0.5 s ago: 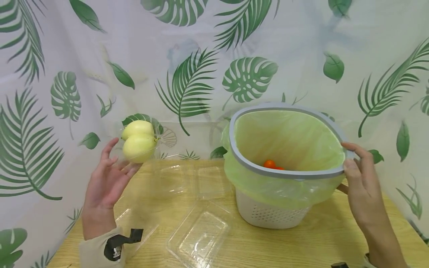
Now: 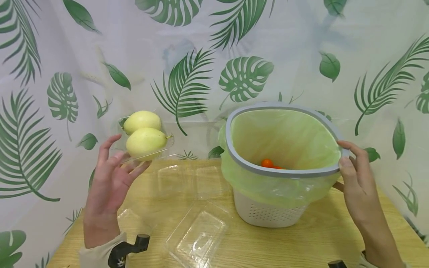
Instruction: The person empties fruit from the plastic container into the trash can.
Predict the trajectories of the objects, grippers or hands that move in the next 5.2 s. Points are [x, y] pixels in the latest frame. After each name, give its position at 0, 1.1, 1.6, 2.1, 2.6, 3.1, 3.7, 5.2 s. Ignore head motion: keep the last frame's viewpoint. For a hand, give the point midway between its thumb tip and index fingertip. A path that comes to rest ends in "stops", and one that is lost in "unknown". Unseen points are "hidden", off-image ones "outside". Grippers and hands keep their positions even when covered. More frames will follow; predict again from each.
clear plastic container: [145, 140] [197, 110] [211, 100] [221, 97] [229, 99] [234, 99] [242, 100] [243, 100]
pale yellow fruit: [146, 144] [208, 119] [232, 115] [239, 117] [242, 119] [244, 121] [248, 124] [275, 156]
pale yellow fruit: [143, 123] [197, 91] [221, 82] [230, 83] [235, 83] [241, 84] [251, 87] [291, 127]
left hand: [137, 144] [197, 121] [227, 120] [242, 123] [249, 129] [251, 132] [254, 135] [252, 136]

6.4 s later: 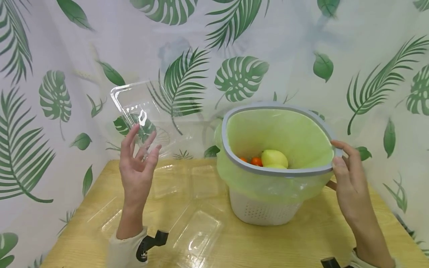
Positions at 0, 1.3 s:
clear plastic container: [142, 118] [129, 179]
left hand: [161, 137] [122, 166]

